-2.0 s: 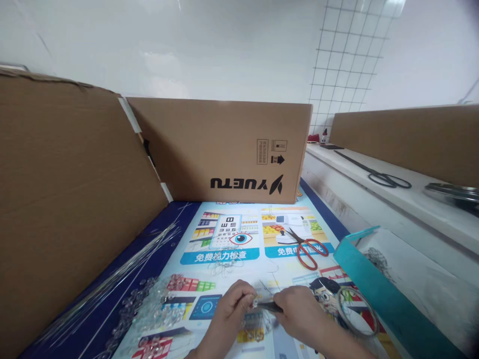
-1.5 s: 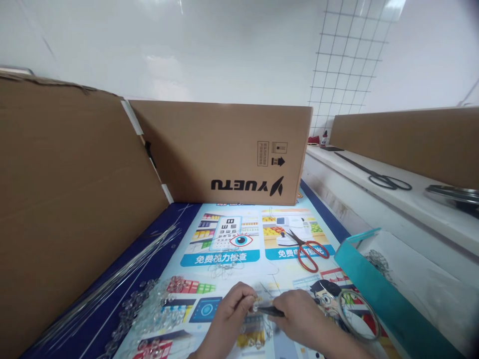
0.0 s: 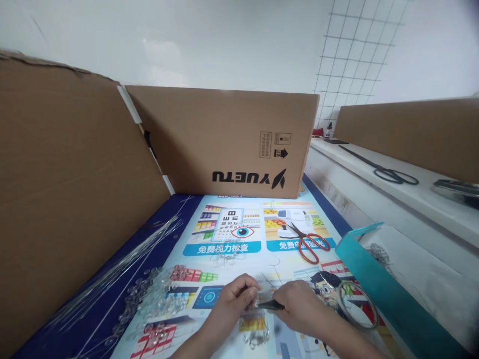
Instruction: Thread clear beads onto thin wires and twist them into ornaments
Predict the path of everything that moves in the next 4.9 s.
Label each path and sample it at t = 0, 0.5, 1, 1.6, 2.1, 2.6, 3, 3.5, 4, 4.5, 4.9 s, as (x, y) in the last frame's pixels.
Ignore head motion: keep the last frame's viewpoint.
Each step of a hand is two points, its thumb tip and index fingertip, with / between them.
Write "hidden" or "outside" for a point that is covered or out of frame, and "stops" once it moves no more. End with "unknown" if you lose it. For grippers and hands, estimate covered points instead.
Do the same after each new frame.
yellow-handled needle-nose pliers: (278, 306) (283, 294) (279, 293) (281, 286) (285, 283) (283, 290) (284, 287) (285, 284) stops
star-shaped wire ornament with clear beads: (256, 319) (255, 304) (255, 297) (257, 294) (261, 300) (261, 304) (260, 301) (261, 303) (257, 299) (256, 301) (254, 303)
left hand: (257, 288)/(257, 297) (247, 276)/(249, 283) (243, 273)/(246, 279) (245, 273)/(245, 280) (251, 276)/(249, 284) (252, 277)/(251, 286) (249, 276)/(248, 285) (252, 278)/(250, 287) (246, 275)/(247, 286) (249, 279)/(248, 287) (246, 282)/(250, 279)
right hand: (273, 310)/(281, 308) (277, 296)/(280, 305) (271, 305)/(271, 303) (271, 296)/(272, 290) (282, 306)/(267, 289) (275, 311)/(265, 301) (275, 306)/(267, 296) (273, 298)/(266, 292) (272, 289)/(268, 288) (274, 293)/(272, 283) (271, 290)/(271, 283)

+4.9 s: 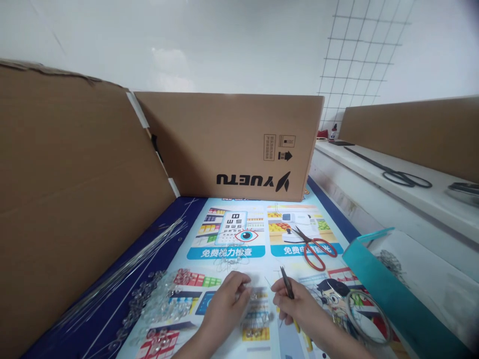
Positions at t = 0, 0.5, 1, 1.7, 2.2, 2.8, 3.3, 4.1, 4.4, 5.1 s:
yellow-handled needle-nose pliers: (290, 290) (293, 287) (283, 299) (279, 290) (277, 285) (284, 292) stops
star-shaped wire ornament with clear beads: (258, 312) (251, 310) (247, 316) (252, 325) (251, 324) (242, 325) (248, 321) (249, 316) (250, 310) (252, 309)
left hand: (249, 289)/(254, 286) (244, 294)/(249, 294) (247, 288)/(253, 288) (249, 292)/(251, 291) (240, 299)/(241, 302) (236, 298)/(236, 307) (238, 301)/(237, 311) (237, 307)/(241, 302) (234, 308)/(237, 290) (235, 315)/(240, 323)
right hand: (276, 298)/(275, 291) (283, 284)/(280, 279) (280, 301)/(273, 284) (280, 304)/(271, 302) (272, 318)/(261, 309) (258, 340)/(251, 329) (261, 337)/(256, 325) (262, 335)/(258, 328) (263, 331)/(261, 326) (267, 326)/(264, 321)

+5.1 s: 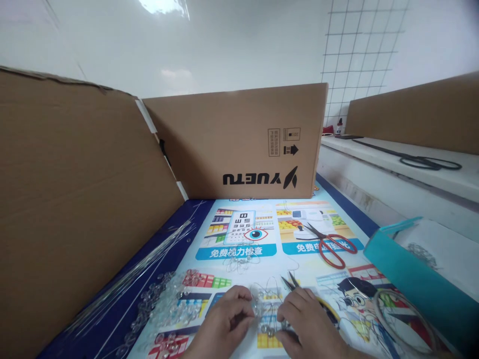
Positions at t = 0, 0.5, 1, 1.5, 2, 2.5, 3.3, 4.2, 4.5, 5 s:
left hand: (249, 318)/(254, 326) (252, 320)/(257, 324) (255, 314)/(259, 319) (268, 321)/(266, 295) (267, 320)/(267, 300) (254, 311)/(261, 304) (254, 302)/(249, 317) (258, 316)/(250, 323) stops
right hand: (285, 331)/(281, 325) (283, 331)/(280, 324) (285, 325)/(283, 324) (277, 340)/(281, 337) (278, 336)/(281, 336) (288, 330)/(288, 330) (283, 332)/(283, 331) (286, 338)/(281, 328) (288, 334)/(281, 327) (286, 345)/(282, 335)

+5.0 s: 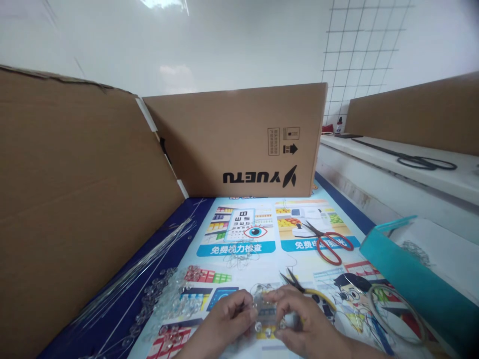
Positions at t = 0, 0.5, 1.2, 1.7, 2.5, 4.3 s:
left hand: (258, 309)/(249, 318) (260, 309)/(251, 318) (256, 317)/(254, 325) (252, 321)/(248, 325) (248, 316)/(243, 320) unknown
right hand: (284, 336)/(280, 327) (280, 340)/(269, 297) (283, 347)/(268, 307) (284, 336)/(278, 299) (284, 326)/(283, 285) (280, 321)/(285, 323)

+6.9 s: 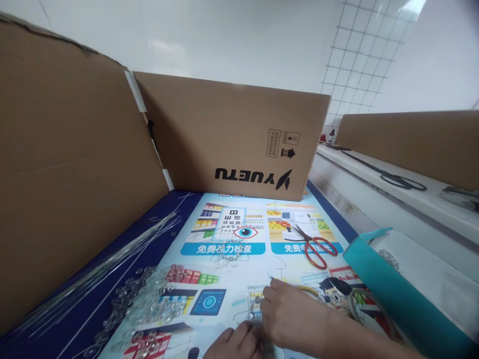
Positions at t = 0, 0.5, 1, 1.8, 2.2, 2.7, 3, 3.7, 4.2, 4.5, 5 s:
yellow-handled needle-nose pliers: (301, 289) (301, 289) (284, 294) (292, 286) (309, 291) stops
right hand: (272, 324)/(278, 329) (278, 295)/(277, 301) (277, 293)/(273, 293) (286, 291)/(275, 287) (282, 323)/(270, 303) (285, 321)/(269, 303) (283, 317)/(268, 303) (284, 298)/(273, 299) (284, 299)/(270, 304) (284, 296)/(272, 300) (283, 296)/(275, 300)

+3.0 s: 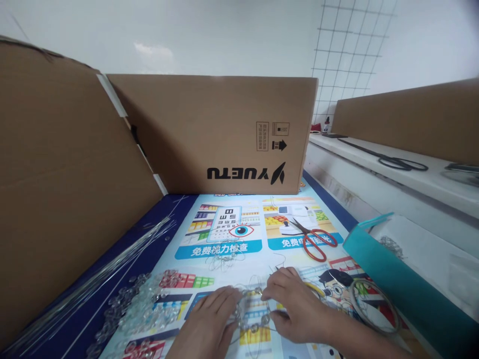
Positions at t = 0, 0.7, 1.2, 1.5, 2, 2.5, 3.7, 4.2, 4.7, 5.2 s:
left hand: (227, 319)/(244, 294) (221, 283)/(228, 277) (218, 278)/(220, 275) (219, 279)/(221, 276) (221, 281)/(224, 280) stops
right hand: (280, 315)/(264, 301) (280, 296)/(268, 297) stops

